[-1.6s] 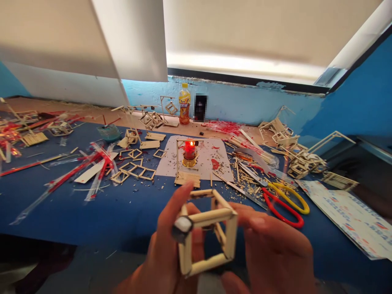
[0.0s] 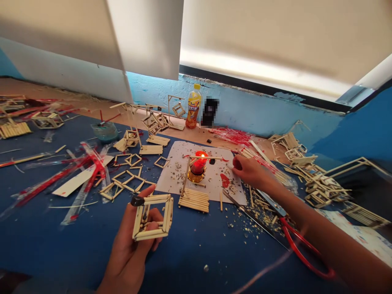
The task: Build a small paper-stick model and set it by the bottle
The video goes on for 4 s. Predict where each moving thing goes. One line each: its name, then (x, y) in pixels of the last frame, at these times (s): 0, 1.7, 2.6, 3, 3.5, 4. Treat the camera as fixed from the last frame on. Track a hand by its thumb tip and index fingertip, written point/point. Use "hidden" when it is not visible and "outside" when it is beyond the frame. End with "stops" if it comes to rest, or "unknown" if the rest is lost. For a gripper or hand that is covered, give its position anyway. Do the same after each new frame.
paper-stick cube frame with black cap: (152, 216) (158, 223) stops
thin translucent plastic strip: (225, 162) (203, 156) stops
right hand: (229, 167)/(233, 167) (210, 151)/(213, 145) stops

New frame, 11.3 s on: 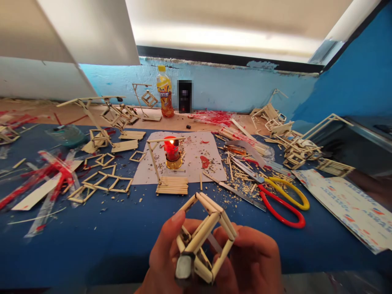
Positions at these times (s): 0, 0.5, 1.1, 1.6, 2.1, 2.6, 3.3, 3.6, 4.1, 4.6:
paper-stick cube frame with black cap: hidden (202, 238) (186, 228) (106, 180) hidden hidden (95, 88) (106, 121) hidden hidden
thin translucent plastic strip: hidden (209, 244) (212, 246) hidden (267, 53) (241, 89) (244, 124) hidden hidden hidden

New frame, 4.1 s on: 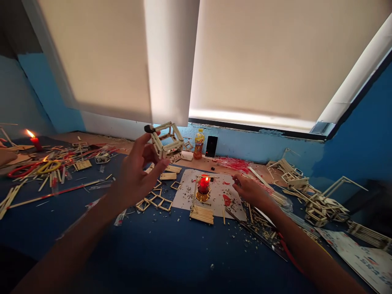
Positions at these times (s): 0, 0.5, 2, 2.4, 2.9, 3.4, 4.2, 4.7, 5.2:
paper-stick cube frame with black cap: (167, 140) (207, 160) (260, 169) (263, 167) (243, 170) (240, 176) stops
left hand: (170, 160)/(159, 134) (196, 185)/(193, 151) (195, 186)/(202, 188) (199, 189)/(203, 198) (212, 218)/(222, 220) (227, 214)/(229, 193) (218, 210)/(229, 195) (211, 204)/(226, 192) (212, 205)/(228, 191)
right hand: (231, 183)/(232, 179) (247, 179)/(245, 166) (271, 185)/(288, 146) (271, 186)/(298, 147) (247, 195)/(276, 155) (238, 200)/(273, 162) (237, 198)/(278, 163) (238, 198)/(279, 161) (239, 193)/(282, 158)

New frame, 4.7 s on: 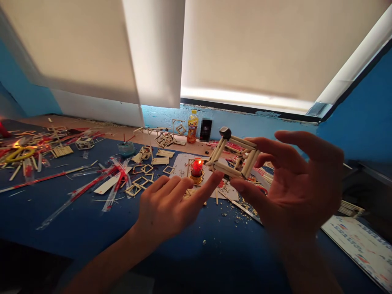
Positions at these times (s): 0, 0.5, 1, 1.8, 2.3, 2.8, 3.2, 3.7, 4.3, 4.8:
paper-stick cube frame with black cap: (233, 156) (235, 153) (233, 155) (237, 148) (240, 159) (249, 192) (240, 207) (233, 214) (233, 204) (233, 204)
left hand: (201, 187)/(217, 174) (202, 188)/(220, 173) (207, 185)/(210, 182) (177, 157)/(175, 157) (160, 179)/(160, 188) (218, 234)/(216, 203) (221, 225)/(225, 231) (193, 232)/(198, 234) (189, 211)/(196, 211) (186, 206)/(191, 206)
right hand: (230, 180)/(285, 133) (232, 175)/(290, 129) (232, 178)/(282, 135) (244, 152)/(260, 133) (252, 168)/(259, 142) (252, 199)/(254, 172) (244, 202)/(249, 191) (225, 208)/(240, 186) (205, 212)/(200, 193) (199, 205)/(190, 186)

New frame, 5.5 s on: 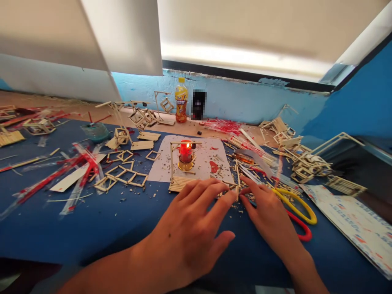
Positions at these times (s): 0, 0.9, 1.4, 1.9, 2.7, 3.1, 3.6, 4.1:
paper-stick cube frame with black cap: (229, 194) (228, 203) (228, 209) (223, 203) (221, 204) (240, 211) (234, 209) (233, 195)
long thin metal blade: (240, 198) (238, 189) (266, 166) hidden hidden hidden hidden hidden
left hand: (230, 227)/(236, 196) (234, 212)/(243, 194) (219, 227)/(228, 195) (180, 288)/(190, 292) (196, 236)/(195, 232) (209, 219)/(204, 183) (172, 206)/(175, 213) (177, 196)/(181, 200)
right hand: (243, 193)/(239, 177) (245, 202)/(254, 178) (272, 183)/(268, 165) (218, 234)/(188, 217) (229, 213)/(205, 186) (243, 222)/(236, 177) (240, 216)/(218, 186) (190, 201)/(177, 177)

